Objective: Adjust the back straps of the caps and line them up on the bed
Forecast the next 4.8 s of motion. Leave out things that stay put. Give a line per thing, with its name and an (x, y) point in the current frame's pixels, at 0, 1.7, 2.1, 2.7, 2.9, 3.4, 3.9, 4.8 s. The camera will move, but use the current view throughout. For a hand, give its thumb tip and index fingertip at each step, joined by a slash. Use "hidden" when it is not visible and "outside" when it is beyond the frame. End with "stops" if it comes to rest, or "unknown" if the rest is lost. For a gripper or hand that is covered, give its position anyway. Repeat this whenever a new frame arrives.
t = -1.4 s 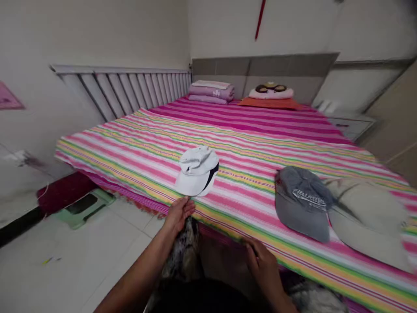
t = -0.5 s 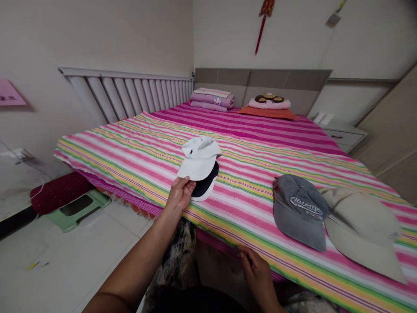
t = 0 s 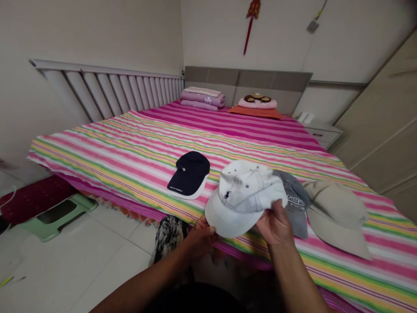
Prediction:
white cap with dark pony logo: (242, 197) (244, 257) (245, 252) (234, 261) (234, 263) (235, 272) (233, 270) (230, 272)
left hand: (216, 231)/(218, 217) (209, 214)/(210, 217) (221, 215)/(224, 209) (232, 220)/(237, 215) (231, 221)/(237, 212) (240, 230)/(240, 220) (242, 235)/(242, 220) (239, 220)/(250, 215)
right hand: (279, 197)/(266, 188) (278, 229)/(265, 235) (274, 238)/(266, 231) (281, 246)/(276, 243) (283, 248)/(276, 240) (245, 233)/(248, 230) (267, 220)/(266, 230) (280, 241)/(280, 257)

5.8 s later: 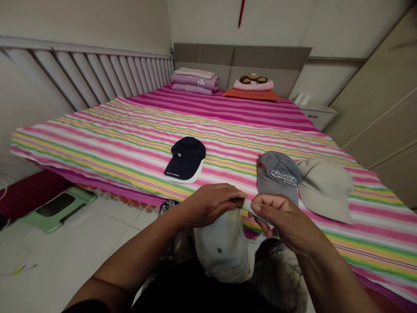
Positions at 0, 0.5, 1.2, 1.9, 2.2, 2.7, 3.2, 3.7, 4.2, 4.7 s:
white cap with dark pony logo: (225, 246) (222, 246) (219, 254) (220, 254) (218, 253) (219, 251) (219, 248) (229, 232) (224, 238) (222, 248)
left hand: (236, 206)/(252, 200) (239, 202)/(248, 191) (230, 216)/(234, 203) (231, 215)/(235, 202) (229, 210)/(235, 200) (227, 205)/(230, 199) (227, 208)/(230, 199) (234, 170)/(253, 175) (230, 192)/(224, 195) (230, 215)/(227, 202)
right hand: (250, 203)/(257, 219) (251, 199)/(255, 214) (236, 209)/(240, 225) (239, 209)/(243, 222) (236, 209)/(241, 226) (233, 212)/(236, 225) (233, 210)/(235, 223) (251, 185)/(253, 197) (238, 198)/(241, 205) (237, 205)/(240, 215)

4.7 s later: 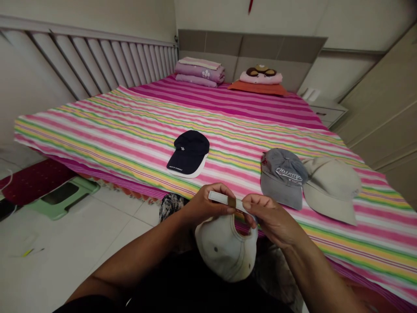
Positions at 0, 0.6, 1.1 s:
left hand: (235, 212)/(232, 198) (220, 192)/(237, 199) (234, 203)/(230, 206)

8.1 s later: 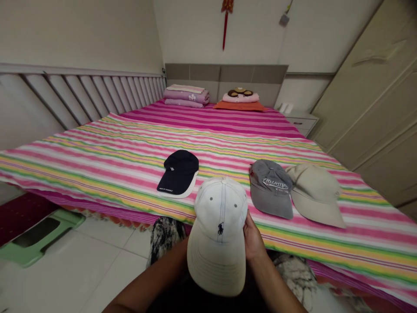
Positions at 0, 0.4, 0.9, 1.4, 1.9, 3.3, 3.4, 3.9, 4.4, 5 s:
white cap with dark pony logo: (219, 233) (222, 236) (218, 236) (231, 189) (233, 175) (235, 180) stops
right hand: (241, 208)/(227, 210) (245, 214)/(230, 215) (243, 263)/(231, 246) (247, 221)/(242, 209) (241, 194)/(245, 196) (271, 210)/(279, 215) (272, 210)/(279, 215) (274, 211)/(280, 217) (265, 221)/(267, 221) (239, 232)/(239, 231)

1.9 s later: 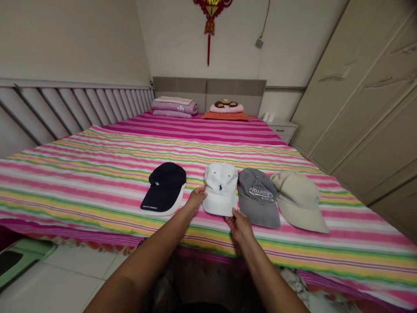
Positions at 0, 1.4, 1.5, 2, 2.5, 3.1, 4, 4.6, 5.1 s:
white cap with dark pony logo: (220, 188) (219, 196) stops
navy baseball cap: (164, 186) (164, 186) (164, 186) (164, 186) (164, 186) (164, 187) (207, 204) (224, 249) (225, 264)
left hand: (208, 195)/(207, 189) (214, 210)/(207, 207) (214, 210)/(207, 207) (215, 212)/(207, 209) (200, 220)/(197, 218) (148, 207)/(147, 212) (181, 239)/(182, 224) (182, 217)/(194, 221) unknown
right hand: (229, 207)/(234, 209) (260, 221)/(268, 226) (260, 221)/(268, 226) (262, 222)/(269, 228) (254, 234)/(256, 234) (228, 250)/(229, 248) (231, 219)/(220, 210) (242, 238)/(238, 230) (252, 246)/(251, 233)

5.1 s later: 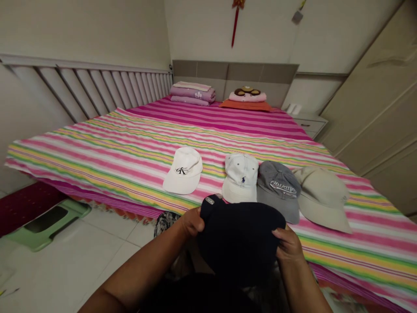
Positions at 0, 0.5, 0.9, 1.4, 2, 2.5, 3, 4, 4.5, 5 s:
navy baseball cap: (240, 241) (235, 248) (233, 250) (232, 250) (227, 252) (226, 249) (225, 248) (225, 252) stops
right hand: (270, 229)/(269, 218) (281, 233)/(279, 239) (278, 233)/(272, 233) (283, 224)/(274, 219) (239, 217)/(242, 222) (252, 206)/(245, 217) (246, 213)/(249, 222) (239, 214)/(243, 225) (237, 213)/(241, 224) (236, 212)/(239, 222)

